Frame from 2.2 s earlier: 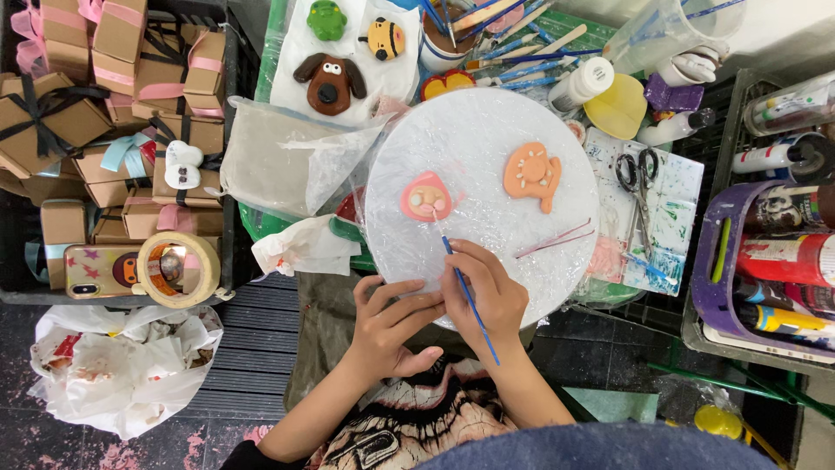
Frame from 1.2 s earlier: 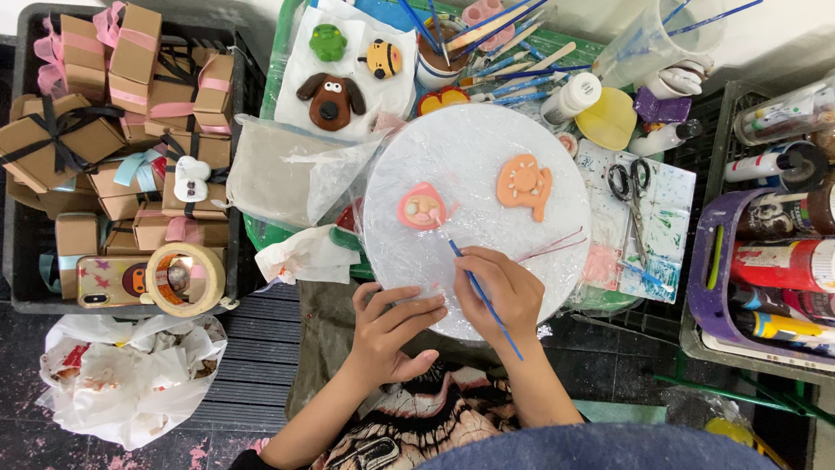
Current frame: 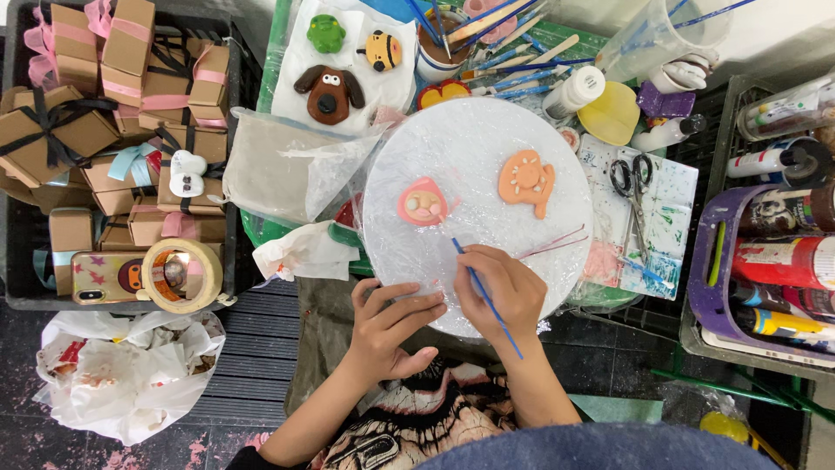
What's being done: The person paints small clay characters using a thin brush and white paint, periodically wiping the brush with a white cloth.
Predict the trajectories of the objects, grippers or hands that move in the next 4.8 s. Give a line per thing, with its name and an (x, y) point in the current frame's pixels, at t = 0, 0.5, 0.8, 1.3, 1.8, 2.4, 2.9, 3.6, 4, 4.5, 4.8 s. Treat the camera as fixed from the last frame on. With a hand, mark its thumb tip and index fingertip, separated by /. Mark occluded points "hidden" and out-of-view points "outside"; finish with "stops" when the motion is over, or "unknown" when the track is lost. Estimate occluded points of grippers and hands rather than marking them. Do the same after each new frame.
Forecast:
thin blue paintbrush: (485, 295) (597, 297) (597, 322) (587, 358) (560, 363) (575, 331) (573, 365) (542, 335) (618, 293) (471, 137) (478, 137)
left hand: (440, 345)/(440, 309) (406, 343)/(411, 316) (412, 311)/(409, 298) (455, 339)/(460, 332) (456, 336)/(457, 324) (459, 336)/(462, 322) (452, 323)/(461, 321) (450, 330)/(462, 323) (419, 194)/(428, 166) (429, 105)/(413, 118) (431, 103)/(415, 118)
right hand: (464, 260)/(469, 257) (570, 264)/(580, 259) (566, 295)/(574, 293) (538, 323)/(547, 319) (526, 326)/(525, 319) (535, 303)/(538, 306) (553, 328)/(554, 313) (503, 312)/(536, 330) (588, 237)/(606, 232) (452, 105)/(471, 101) (460, 102)/(478, 98)

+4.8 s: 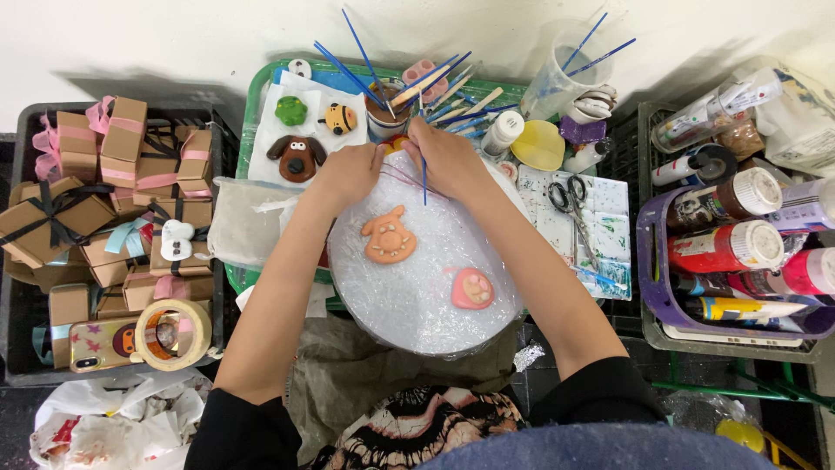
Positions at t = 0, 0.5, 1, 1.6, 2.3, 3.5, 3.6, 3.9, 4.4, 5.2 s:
thin blue paintbrush: (424, 172) (464, 164) (653, 332) (598, 300) (538, 356) (547, 357) (547, 354) (535, 360) (534, 361) (541, 357)
left hand: (381, 149)/(371, 164) (369, 159)/(368, 140) (430, 335)/(425, 307) (435, 347)/(423, 330) stops
right hand: (403, 145)/(418, 140) (447, 139)/(448, 125) (619, 304)/(606, 294) (570, 281)/(574, 283) (504, 327)/(503, 320) (512, 325)/(506, 318) (517, 325)/(512, 316) (504, 328)/(501, 319) stops

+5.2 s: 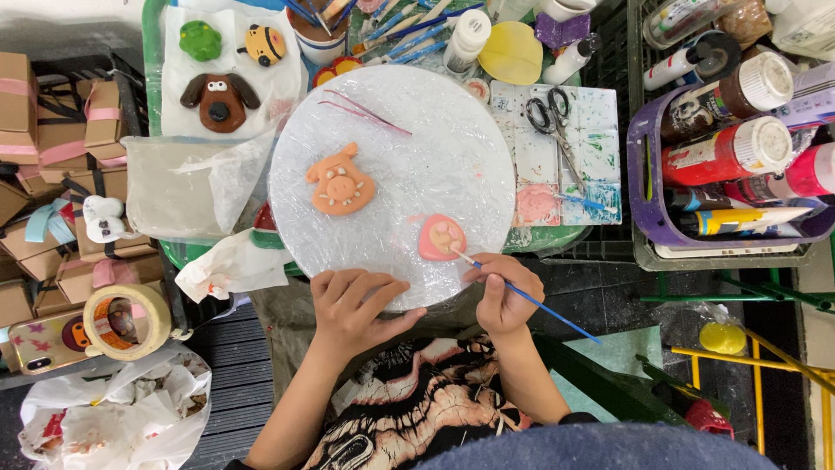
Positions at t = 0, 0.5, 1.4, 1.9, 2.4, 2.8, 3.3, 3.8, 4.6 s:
thin blue paintbrush: (532, 300) (540, 292) (539, 297) (536, 295) (534, 293) (540, 294) (522, 317) (516, 317) (528, 320)

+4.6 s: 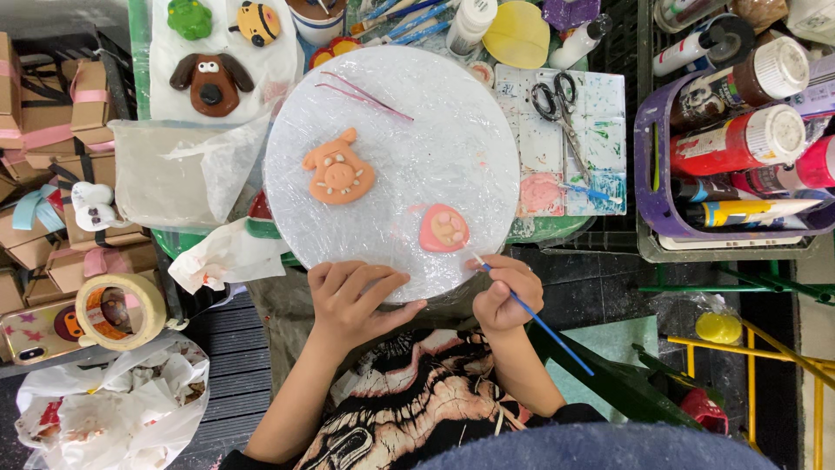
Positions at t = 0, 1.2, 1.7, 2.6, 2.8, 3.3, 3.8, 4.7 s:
thin blue paintbrush: (532, 315) (522, 315) (551, 289) (473, 310) (475, 310) (468, 314) (472, 309) (472, 307)
left hand: (420, 293)/(400, 279) (422, 295)/(401, 281) (369, 292)/(356, 272) (348, 278)/(354, 265) (342, 278)/(352, 262) (397, 299)/(349, 243) (402, 301)/(342, 236) (405, 302)/(345, 237)
right hand: (496, 279)/(497, 267) (489, 274)/(493, 265) (511, 267)/(512, 261) (421, 279)/(438, 278) (419, 279)/(437, 278) (410, 280)/(428, 284) (414, 276)/(432, 281) (418, 277)/(437, 272)

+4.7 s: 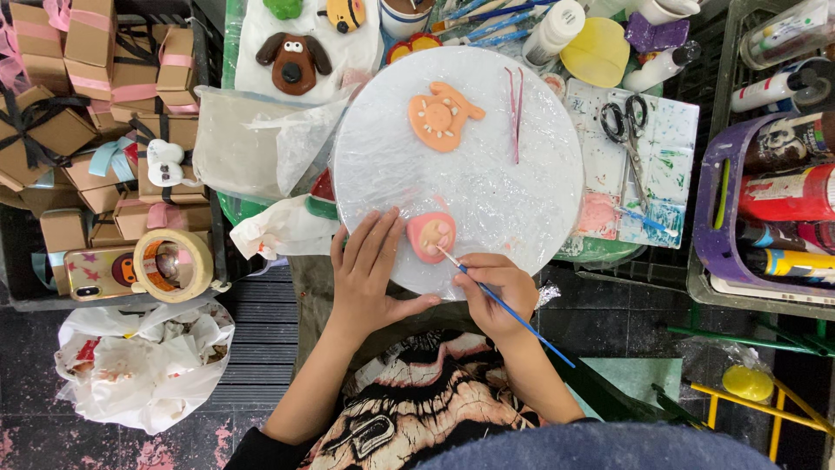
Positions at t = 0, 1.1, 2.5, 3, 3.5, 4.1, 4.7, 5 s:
thin blue paintbrush: (509, 311) (507, 314) (532, 228) (532, 232) (535, 234) (616, 255) (614, 282) (600, 280)
left hand: (442, 295)/(395, 223) (441, 294)/(395, 222) (443, 296)/(395, 225) (444, 296)/(396, 226) (444, 297)/(396, 224) (460, 332)/(426, 265) (444, 292)/(437, 270) (450, 295)/(448, 276)
right hand: (459, 273)/(479, 270) (455, 277)/(472, 277) (476, 228)/(477, 234) (476, 231)/(476, 236) (481, 233)/(479, 238) (567, 235)/(566, 234) (572, 236)/(581, 241) (564, 229)/(572, 237)

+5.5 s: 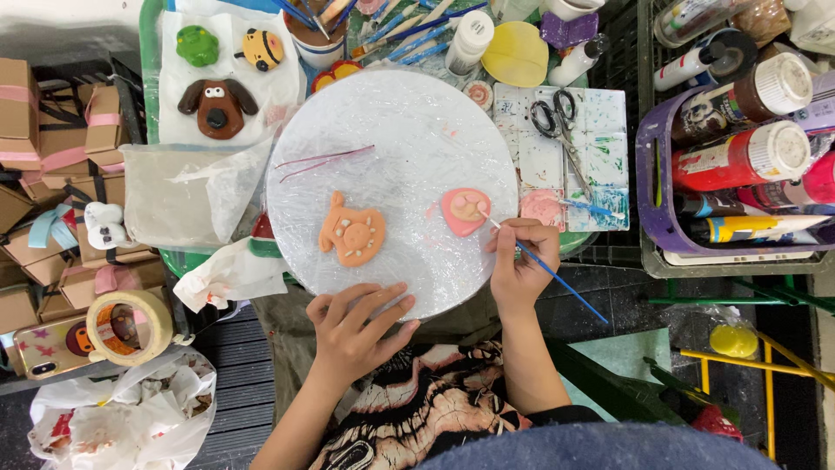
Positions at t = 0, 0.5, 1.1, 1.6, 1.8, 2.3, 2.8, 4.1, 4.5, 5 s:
thin blue paintbrush: (548, 269) (558, 276) (557, 279) (578, 258) (591, 176) (527, 136) (520, 129) (519, 128) (512, 130) (549, 139)
right hand: (506, 227)/(516, 232) (512, 231)/(522, 237) (510, 230)/(520, 237) (522, 216)/(531, 218) (525, 185)/(525, 194) (481, 174)/(487, 181) (476, 168)/(487, 175) (476, 170)/(487, 178) (472, 167)/(485, 174) (497, 166)/(501, 179)

